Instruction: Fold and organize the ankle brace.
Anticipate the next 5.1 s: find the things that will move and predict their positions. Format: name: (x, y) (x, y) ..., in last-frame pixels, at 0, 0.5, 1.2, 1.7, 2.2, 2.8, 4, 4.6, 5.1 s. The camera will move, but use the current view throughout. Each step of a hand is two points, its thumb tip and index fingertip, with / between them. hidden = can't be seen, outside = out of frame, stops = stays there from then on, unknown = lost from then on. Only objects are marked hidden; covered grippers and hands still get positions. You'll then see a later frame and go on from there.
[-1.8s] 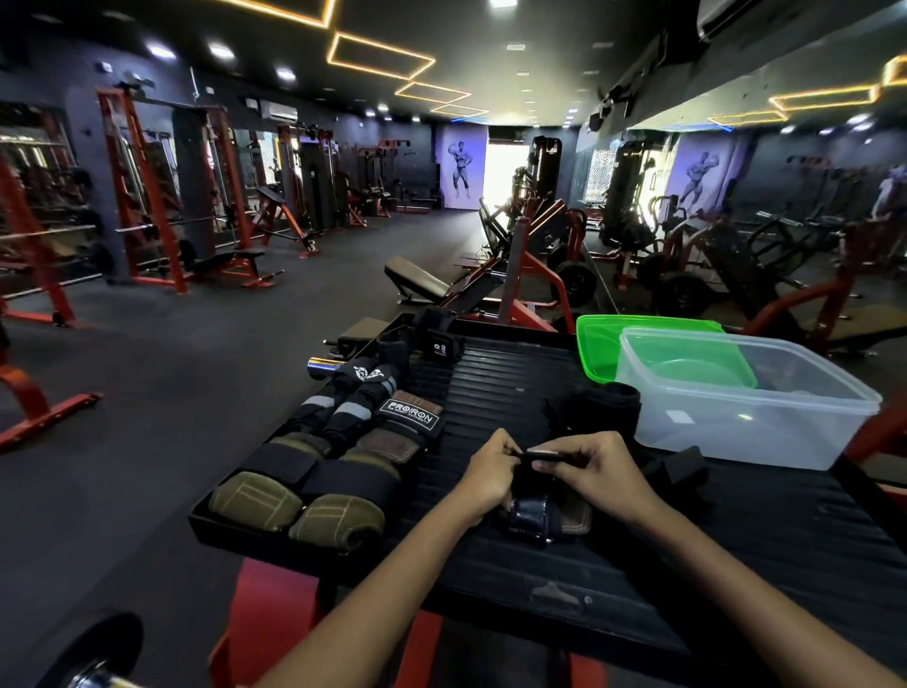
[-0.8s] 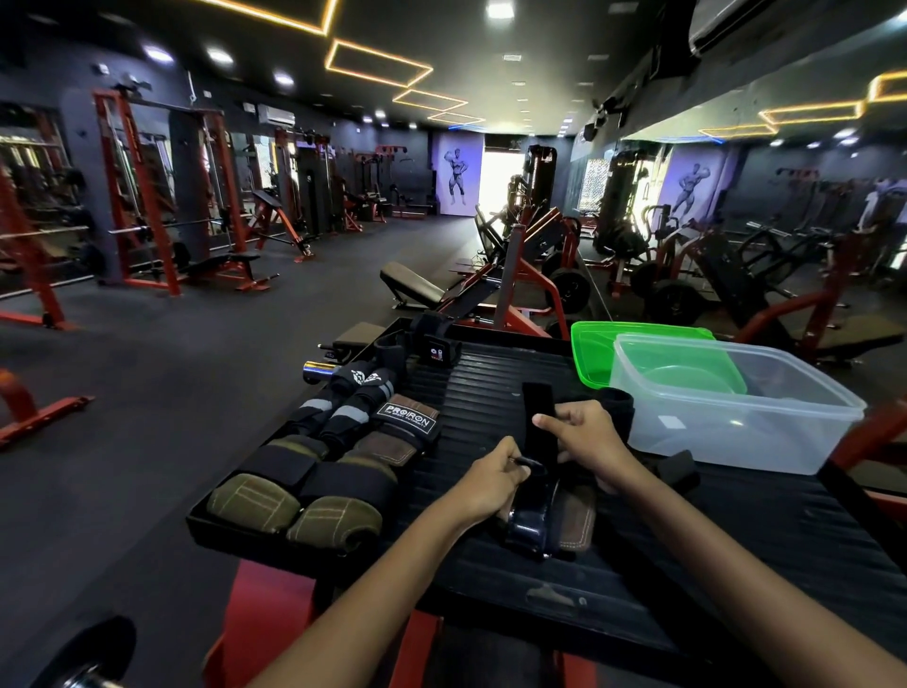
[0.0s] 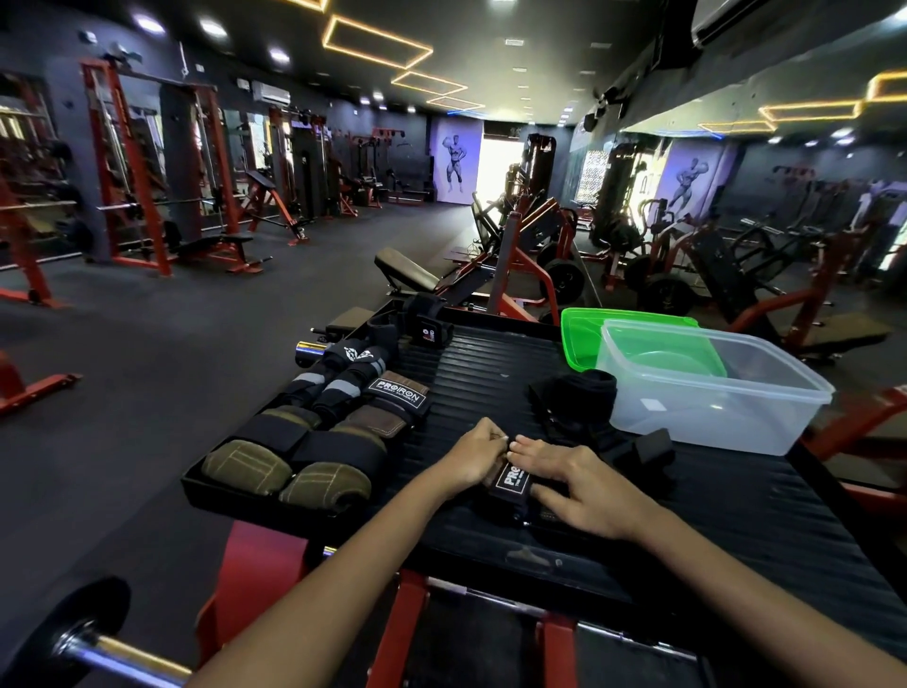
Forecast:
brown PROIRON ankle weight: (516, 482) (507, 469) (539, 439) (546, 424) (542, 425) (511, 403) (453, 413) stops
black ankle brace with long strap: (580, 401) (580, 401) (580, 401) (580, 401) (580, 401) (580, 401) (580, 401) (583, 400) (602, 442)
left hand: (505, 437)/(505, 443) (492, 416)/(502, 430) (541, 463)/(523, 424) (507, 446)/(534, 424) (546, 434)/(527, 413) (520, 399)/(500, 397) (444, 433)/(443, 411) (542, 421)/(537, 396) (542, 430)/(548, 402)
right hand: (526, 494)/(502, 452) (504, 490)/(498, 431) (552, 422)/(537, 415) (553, 408)/(525, 427) (545, 435)/(531, 420) (511, 428)/(510, 413) (441, 409)/(469, 397) (603, 428)/(606, 410) (661, 443)/(653, 455)

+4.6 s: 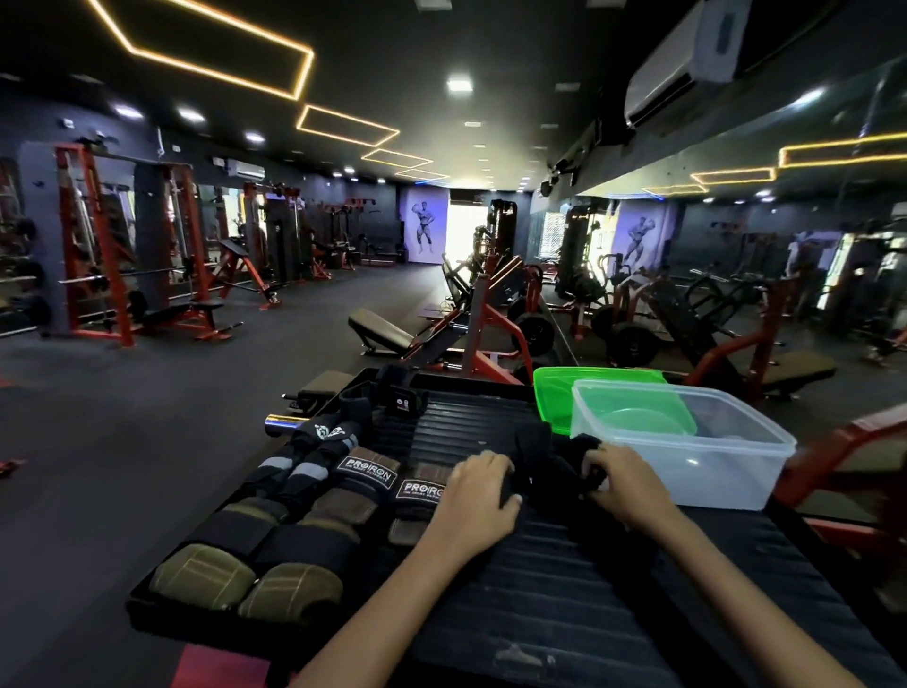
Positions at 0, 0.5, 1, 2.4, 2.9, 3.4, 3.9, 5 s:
black ankle brace with long strap: (560, 468) (582, 515) (555, 548) (580, 489) (575, 506) (574, 532) (568, 523) (600, 537)
left hand: (521, 495)/(513, 468) (521, 506)/(525, 473) (565, 541)/(563, 491) (576, 534)/(553, 521) (574, 569)/(559, 502) (558, 586)/(553, 496) (552, 565)/(551, 488) (539, 552)/(542, 499)
right hand: (583, 497)/(584, 477) (640, 514)/(633, 528) (572, 606)/(566, 600) (651, 510)/(625, 471) (685, 486)/(677, 423) (786, 554)/(755, 551) (625, 553)/(617, 535) (637, 564)/(640, 521)

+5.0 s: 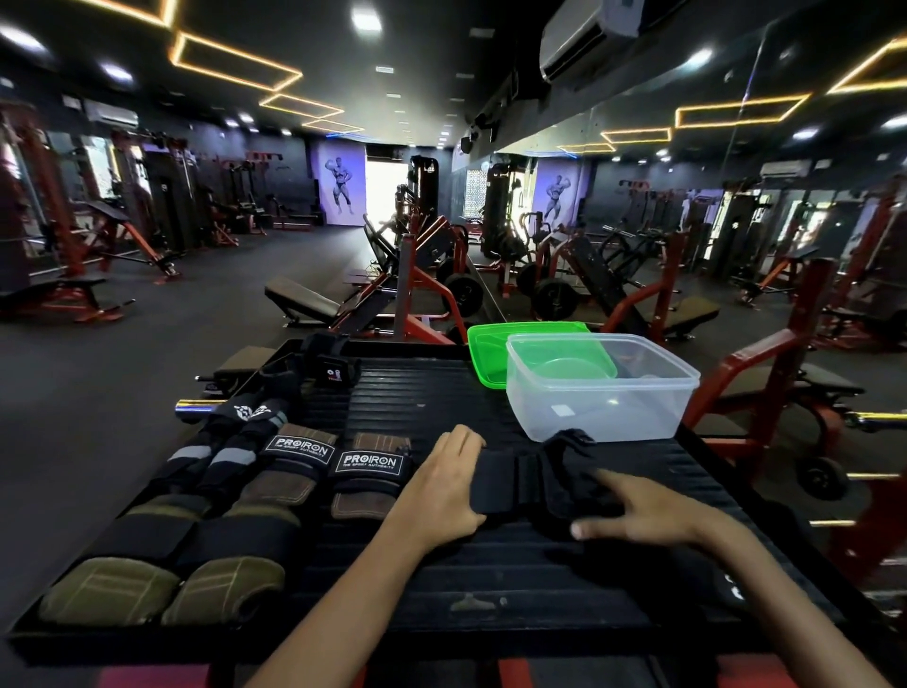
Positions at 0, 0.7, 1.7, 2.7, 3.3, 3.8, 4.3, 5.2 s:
black ankle brace with long strap: (541, 481) (579, 472) (514, 523) (519, 502) (523, 498) (506, 486) (515, 476) (519, 494)
left hand: (486, 504)/(486, 454) (515, 511)/(491, 429) (476, 477)/(494, 455) (492, 458)/(494, 466) (533, 472)/(488, 471) (506, 505)/(477, 462) (484, 458)/(494, 456) (486, 480)/(498, 467)
right hand: (576, 501)/(576, 462) (602, 429)/(581, 416) (518, 545)/(539, 507) (529, 477)/(548, 473) (532, 487)/(509, 469) (550, 472)/(529, 438) (543, 470)/(517, 456) (528, 477)/(515, 463)

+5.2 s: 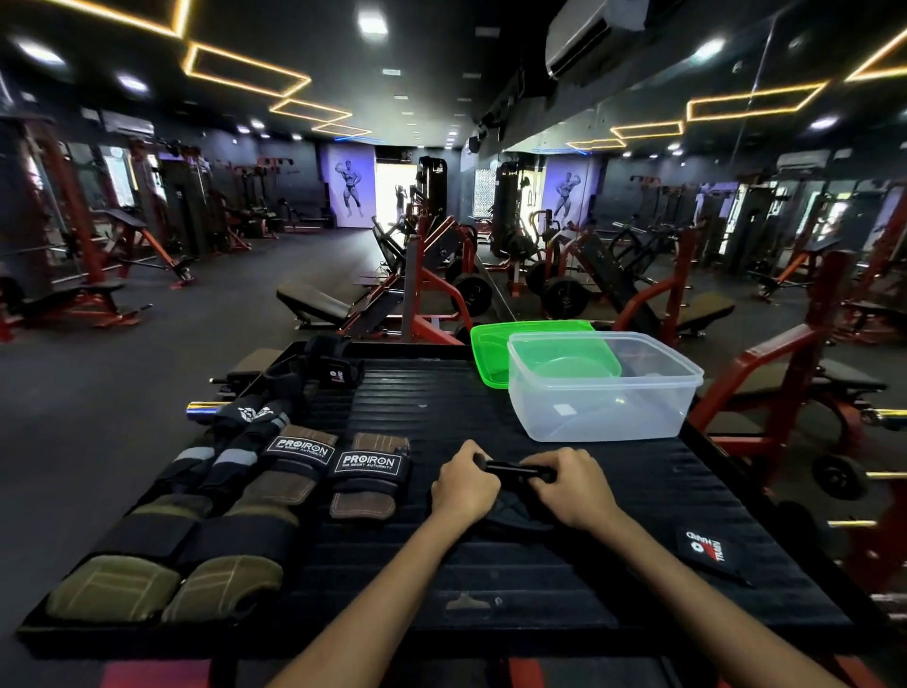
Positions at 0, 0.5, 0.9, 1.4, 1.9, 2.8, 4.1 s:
black ankle brace with long strap: (516, 494) (507, 492) (513, 492) (538, 490) (537, 493) (551, 503) (546, 477)
left hand: (483, 479)/(494, 466) (493, 488)/(450, 492) (477, 468)/(476, 477) (520, 446)/(512, 428) (539, 457)/(511, 438) stops
right hand: (525, 477)/(512, 462) (533, 469)/(516, 452) (546, 471)/(529, 455) (571, 483)/(560, 476) (554, 493)/(554, 480) (686, 542)/(628, 477) (601, 427)/(621, 455)

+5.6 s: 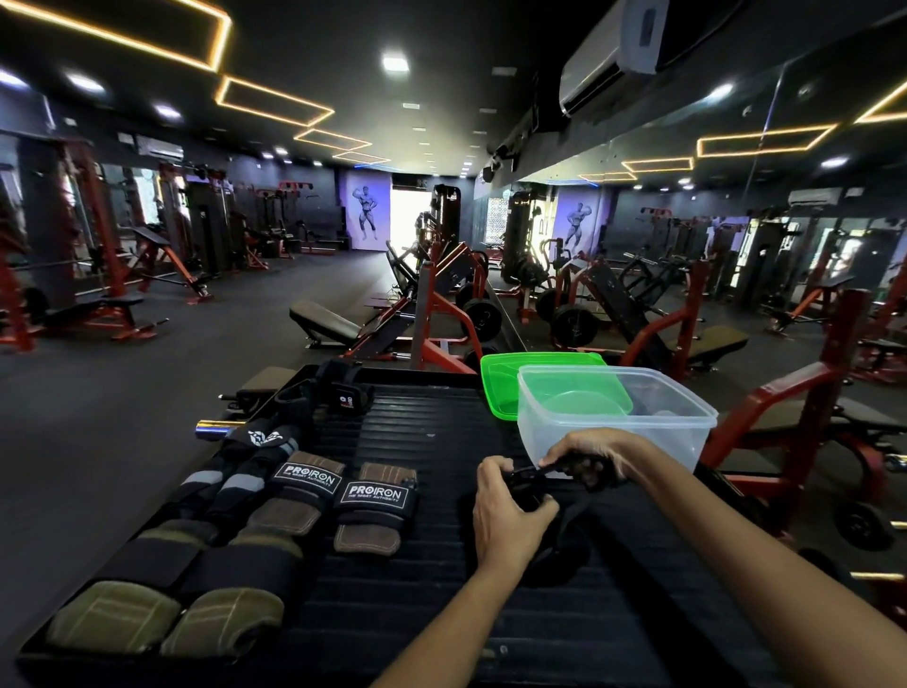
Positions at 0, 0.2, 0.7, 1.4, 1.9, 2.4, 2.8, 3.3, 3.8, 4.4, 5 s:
black ankle brace with long strap: (550, 514) (555, 515) (555, 519) (554, 519) (554, 522) (572, 533) (573, 524) (559, 535) (594, 567) (590, 563) (586, 532)
left hand: (554, 501)/(519, 472) (556, 503)/(525, 466) (560, 502)/(545, 474) (568, 516)/(575, 487) (554, 522)/(550, 488) (545, 542)/(563, 480) (591, 529)/(576, 492) (556, 482)/(540, 532) (584, 559)/(602, 504) (583, 570)/(596, 508) (619, 583)/(568, 463)
right hand: (541, 467)/(566, 466) (535, 464)/(551, 464) (521, 462)/(532, 478) (577, 449)/(582, 450) (614, 425)/(623, 427) (613, 511)/(610, 516) (598, 473)/(606, 479) (603, 543)/(597, 557) (588, 576)/(583, 566) (583, 572)/(608, 506) (611, 484)/(594, 470)

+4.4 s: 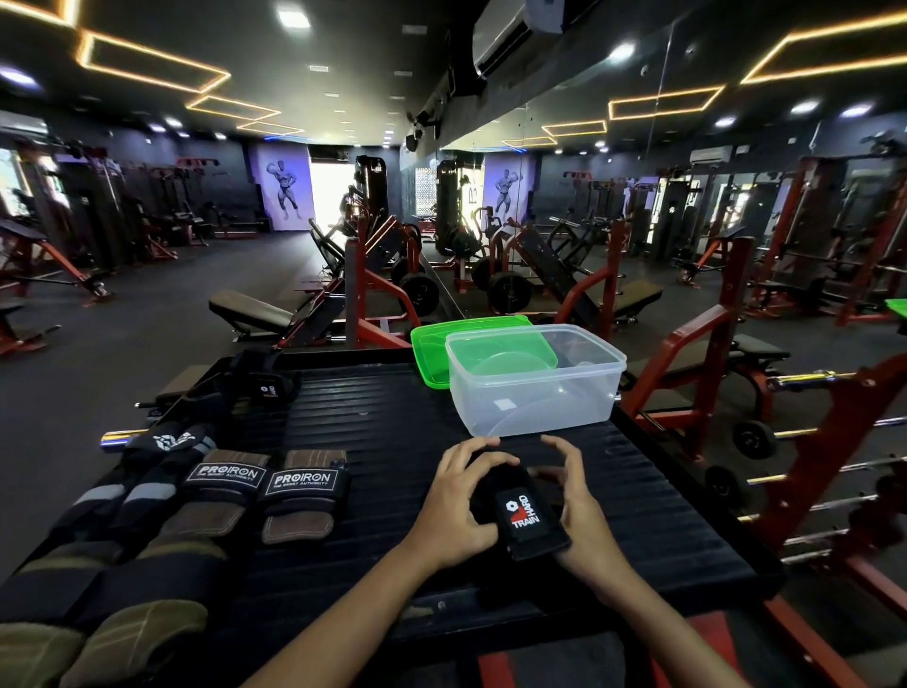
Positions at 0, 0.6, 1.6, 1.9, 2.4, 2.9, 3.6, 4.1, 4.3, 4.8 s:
black ankle brace with long strap: (516, 511) (510, 483) (494, 479) (496, 481) (499, 479) (501, 486) (471, 487) (475, 496) (470, 486) (500, 484)
left hand: (510, 519)/(519, 460) (542, 524)/(490, 421) (490, 528)/(493, 439) (502, 534)/(492, 442) (502, 537)/(506, 455) (503, 538)/(500, 467) (475, 473)/(469, 439) (475, 547)/(482, 440) (449, 527)/(479, 430) (516, 534)/(507, 452)
right hand: (509, 520)/(528, 456) (529, 435)/(513, 425) (506, 451)/(504, 437) (504, 452)/(517, 469) (516, 436)/(518, 452) (522, 436)/(530, 451) (467, 444)/(479, 467) (485, 455)/(489, 467) (487, 457)/(491, 482) (511, 455)/(500, 450)

